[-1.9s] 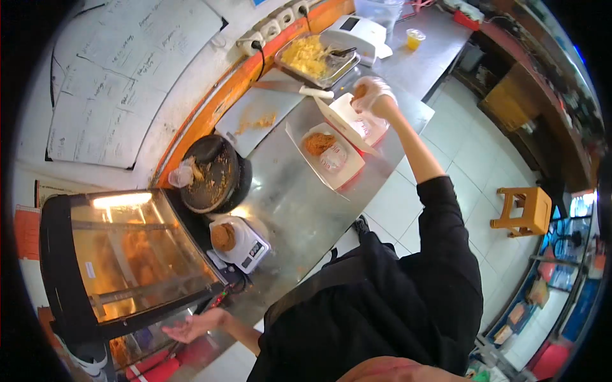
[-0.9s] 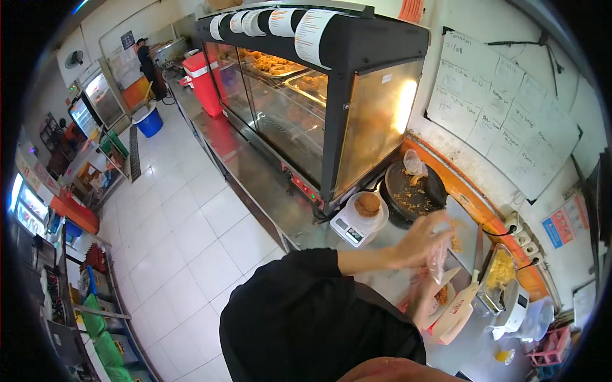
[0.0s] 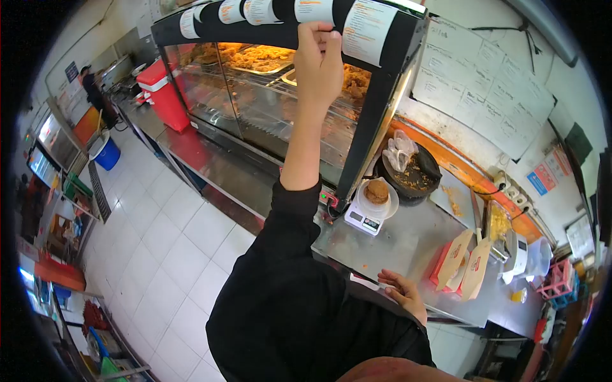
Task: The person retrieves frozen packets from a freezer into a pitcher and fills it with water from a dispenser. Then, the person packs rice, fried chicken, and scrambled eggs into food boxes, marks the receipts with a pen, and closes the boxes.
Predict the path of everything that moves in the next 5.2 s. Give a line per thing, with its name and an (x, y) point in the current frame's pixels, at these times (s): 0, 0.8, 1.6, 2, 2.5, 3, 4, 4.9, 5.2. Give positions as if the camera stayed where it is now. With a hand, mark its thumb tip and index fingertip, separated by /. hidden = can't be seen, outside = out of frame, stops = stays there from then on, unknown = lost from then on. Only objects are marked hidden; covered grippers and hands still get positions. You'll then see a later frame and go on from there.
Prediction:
paper receipt: (367, 32) (507, 135) (536, 215) (536, 204) (492, 232) stops
black serving spoon: (510, 250) (510, 250) (498, 244) (507, 244) (496, 236) (500, 245) (506, 242) (490, 243) (505, 248)
left hand: (335, 33)/(330, 29) (511, 147)/(512, 132) (533, 234)/(544, 210) (531, 232)/(540, 213) (504, 257)/(498, 233) (504, 259)/(497, 234) (502, 252)/(495, 233) (490, 246)/(491, 228) (497, 251)/(496, 231)
right hand: (387, 291)/(385, 272) (471, 335)/(476, 324) (499, 249)/(501, 247) (507, 247)/(507, 240) (497, 242)/(492, 236) (499, 250)/(498, 239) (504, 246)/(503, 240) (489, 250)/(489, 251) (504, 249)/(507, 249)

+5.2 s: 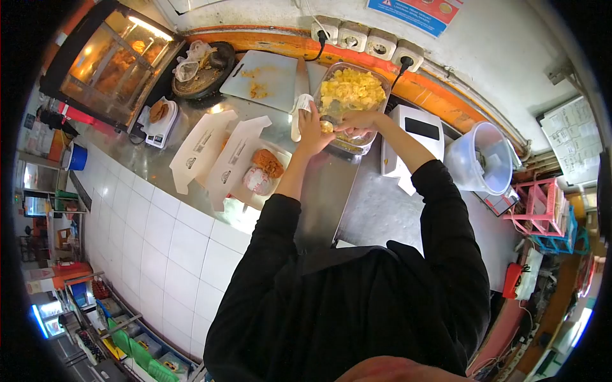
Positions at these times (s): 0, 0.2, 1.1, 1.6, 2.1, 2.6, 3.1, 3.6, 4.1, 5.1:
paper receipt: (304, 103) (303, 102) (305, 104) (306, 105) (307, 105) (306, 104) (303, 108) (196, 164) (239, 189) (189, 210)
black serving spoon: (330, 125) (337, 126) (349, 130) (355, 132) (353, 132) (357, 125) (361, 123) (298, 103) (206, 172) (354, 126)
left hand: (334, 134)/(309, 101) (346, 140)/(312, 102) (344, 146)/(314, 104) (344, 145)/(314, 103) (348, 141)/(314, 103) (348, 141)/(313, 102) (337, 141)/(311, 103) (227, 191)/(210, 165) (252, 221)/(247, 195) (182, 207)/(185, 203)
right hand: (336, 128)/(350, 129) (345, 123)/(353, 126) (357, 125)/(355, 114) (362, 136)/(366, 140) (355, 139)/(359, 139) (362, 125)/(369, 134) (372, 122)/(381, 134) (317, 97)/(327, 106) (211, 170)/(208, 166) (357, 126)/(367, 130)

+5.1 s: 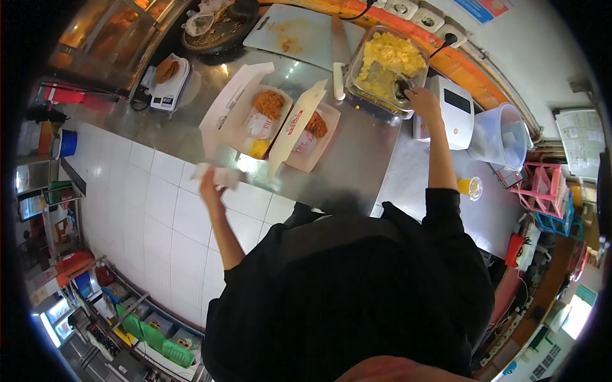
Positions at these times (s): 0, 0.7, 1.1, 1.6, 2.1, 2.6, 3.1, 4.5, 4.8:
paper food box: (256, 119) (266, 143) (398, 177) (443, 220) (442, 223) (452, 225) (489, 209) stops
paper food box: (308, 134) (323, 156) (390, 205) (455, 244) (503, 222) stops
fried chicken piece: (317, 124) (340, 152) (411, 208) (470, 251) (487, 240) (501, 230) stops
paper receipt: (217, 176) hidden hidden hidden (414, 209) (430, 211) (475, 191) (491, 194) (506, 212)
small plastic cup of yellow liquid: (469, 187) (469, 187) (469, 187) (469, 187) (469, 187) (458, 166) stops
left hand: (209, 173)/(210, 168) (246, 180)/(243, 172) (361, 200)/(358, 193) (415, 234)/(414, 228) (418, 233)/(417, 226) (432, 233)/(431, 224) (478, 211)/(474, 199) (490, 204)/(493, 202) (504, 217)/(510, 210)
right hand: (405, 90)/(411, 95) (361, 154)/(360, 140) (432, 208)/(429, 199) (479, 260)/(479, 253) (503, 228)/(509, 220) (471, 181)/(468, 174) (488, 126)/(486, 125) (512, 220)/(515, 216) (494, 231)/(495, 226)

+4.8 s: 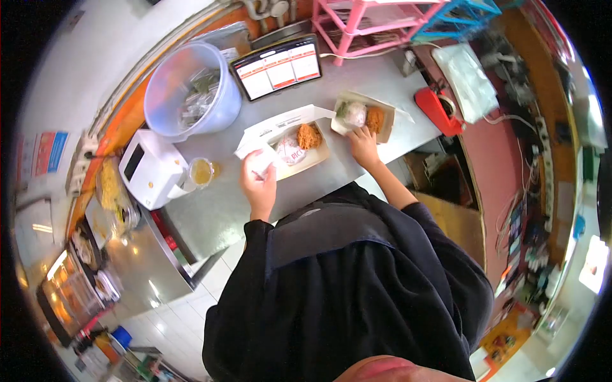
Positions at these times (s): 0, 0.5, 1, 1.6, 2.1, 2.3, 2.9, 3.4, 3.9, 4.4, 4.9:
paper receipt: (261, 160) (351, 97) (386, 92) (378, 102) (335, 169) (326, 179) (326, 184) (330, 185) (313, 193) (310, 197) (293, 224)
black pen: hidden hidden (433, 75) (453, 74) (362, 64) (343, 48) (365, 47) (363, 60) (433, 108) (367, 122) (295, 144)
brown sauce sachet: hidden hidden hidden hidden hidden hidden hidden hidden (374, 103) (338, 117) (341, 115)
brown sauce sachet: hidden hidden hidden hidden hidden hidden hidden hidden (380, 100) (345, 111) (309, 124)
left hand: (272, 164)/(264, 151) (371, 129)/(342, 86) (407, 121)/(369, 76) (397, 122)/(357, 86) (352, 172)/(325, 156) (345, 181)/(317, 167) (342, 185)/(312, 174) (344, 187)/(317, 175) (333, 190)/(317, 182) (330, 195)/(316, 184) (307, 220)/(278, 218)
right hand: (352, 143)/(348, 136) (443, 78)/(448, 78) (441, 83)/(446, 80) (443, 79)/(430, 72) (358, 49)/(360, 42) (350, 45)/(351, 38) (356, 40)/(363, 37) (360, 46)/(359, 44) (400, 86)/(413, 88) (363, 121)/(356, 119) (289, 144)/(278, 141)

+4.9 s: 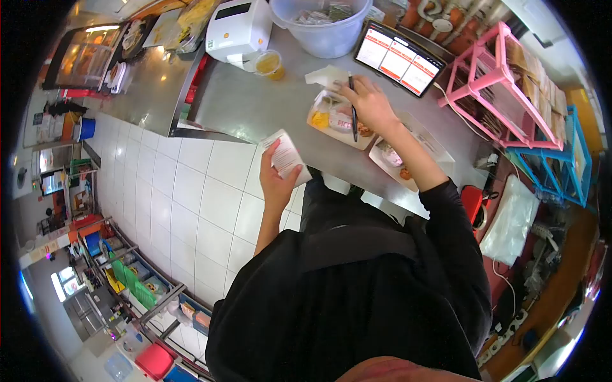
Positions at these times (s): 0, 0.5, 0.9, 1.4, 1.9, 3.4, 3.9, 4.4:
paper receipt: (287, 159) (369, 147) (387, 146) (384, 146) (383, 148) (310, 116) (273, 113) (256, 115)
black pen: (353, 108) (423, 187) (428, 204) (427, 208) (420, 220) (339, 152) (282, 156) (262, 159)
brown sauce sachet: (377, 114) (345, 98) stops
left hand: (300, 168)/(281, 142) (376, 188)/(361, 126) (395, 192)/(389, 133) (392, 193)/(385, 133) (395, 191)/(384, 134) (307, 146)/(301, 95) (264, 137)/(259, 93) (250, 135)/(248, 91)
right hand: (350, 103)/(344, 92) (403, 177)/(401, 164) (402, 180)/(410, 171) (403, 184)/(410, 176) (400, 196)/(404, 190) (309, 137)/(309, 125) (262, 141)/(259, 131) (245, 145)/(245, 134)

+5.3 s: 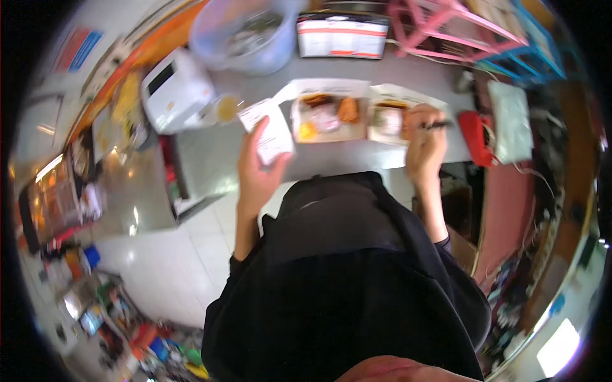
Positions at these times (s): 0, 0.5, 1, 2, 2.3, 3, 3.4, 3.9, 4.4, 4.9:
paper food box: (400, 118) (400, 118) (409, 125) (422, 122) (421, 120) (417, 126) (425, 127) (422, 126) (430, 118) (430, 118)
paper receipt: (268, 131) (377, 57) (399, 86) stops
left hand: (284, 151)/(272, 119) (383, 84)/(392, 57) (407, 99)/(401, 99) (401, 129)/(409, 117) (407, 121)/(405, 107) (401, 124)/(386, 110) (417, 146)/(420, 107) (416, 146)/(420, 109) (431, 140)/(435, 121) (432, 140)/(432, 128)
right hand: (418, 123)/(421, 122) (499, 123)/(500, 124) (447, 112)/(440, 106) (449, 121)/(446, 109) (448, 113)/(444, 103) (440, 118)/(438, 107) (451, 139)/(430, 110) (436, 146)/(430, 111) (492, 149)/(493, 149) (491, 171)/(492, 175)

